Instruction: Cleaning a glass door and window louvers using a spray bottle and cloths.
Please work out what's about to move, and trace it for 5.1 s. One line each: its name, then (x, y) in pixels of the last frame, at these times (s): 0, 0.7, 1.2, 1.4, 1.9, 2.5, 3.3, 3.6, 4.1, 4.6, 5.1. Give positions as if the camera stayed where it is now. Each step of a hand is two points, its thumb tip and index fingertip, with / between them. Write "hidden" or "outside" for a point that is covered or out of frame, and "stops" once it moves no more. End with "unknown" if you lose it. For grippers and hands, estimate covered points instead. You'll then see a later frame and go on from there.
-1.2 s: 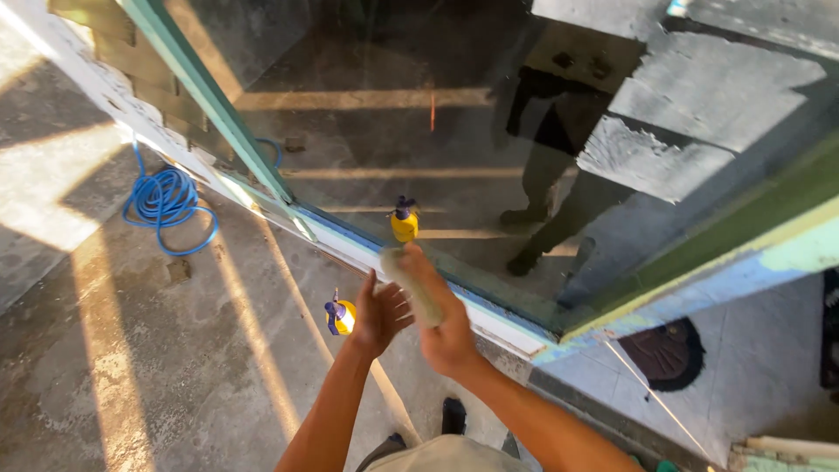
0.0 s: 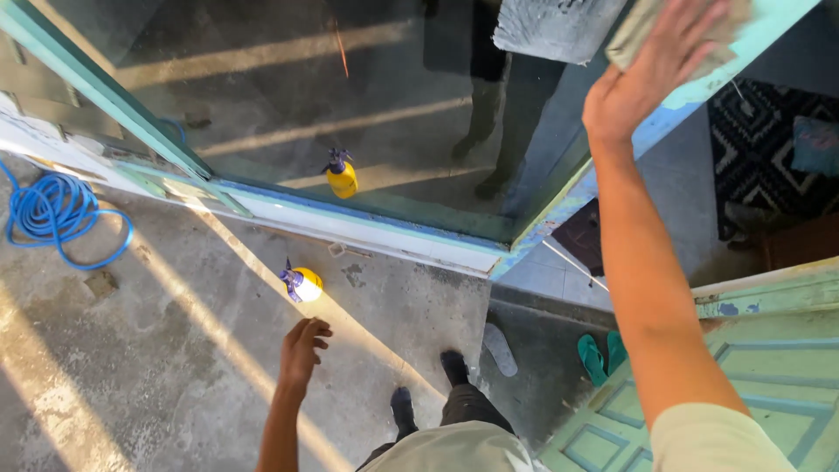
beige folded cleaning cloth: (671, 33) (498, 254) (513, 142) (630, 96) (576, 106) (523, 240) (511, 223) (514, 274) (492, 252) (460, 264) (441, 254)
left hand: (315, 324)/(328, 332) (365, 331)/(369, 335) (374, 308)/(378, 310) (380, 297)/(383, 299) (374, 329)/(379, 330) (379, 328)/(386, 328) (387, 370)/(394, 368) (371, 372)/(391, 380) (518, 277)/(488, 229) (443, 408)/(469, 265) (397, 275)/(409, 271)
right hand: (618, 53)/outside (510, 238)/(506, 238) (543, 134)/(541, 125) (664, 102)/(656, 87) (535, 116)/(594, 98) (528, 229)/(522, 227) (525, 232)/(498, 221) (516, 264)/(514, 261) (481, 241)/(463, 240) (456, 261)/(459, 239) (472, 234)/(470, 233)

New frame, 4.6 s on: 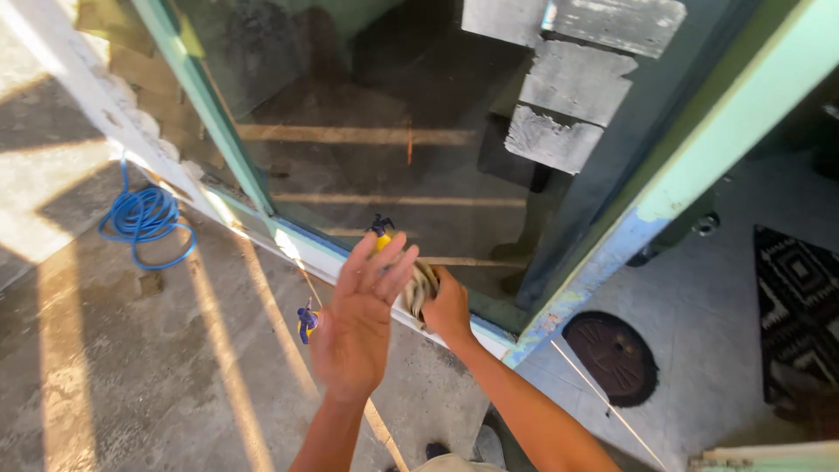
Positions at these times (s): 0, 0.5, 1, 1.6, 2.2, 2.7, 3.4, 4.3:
beige folded cleaning cloth: (419, 288) (394, 263) (377, 288) (449, 303) (516, 302) (529, 286) (408, 287) (371, 339)
left hand: (322, 309)/(375, 237) (371, 291)/(385, 295) (374, 275)/(388, 274) (440, 270)/(463, 293) (507, 267)/(517, 286) (539, 251)/(540, 273) (410, 249)/(419, 270) (359, 299)/(377, 316)
right hand: (415, 284)/(424, 269) (420, 252)/(421, 254) (383, 276)/(390, 269) (493, 291)/(498, 268) (675, 317)/(703, 293) (716, 351)/(707, 323) (579, 282)/(571, 262) (507, 291)/(493, 287)

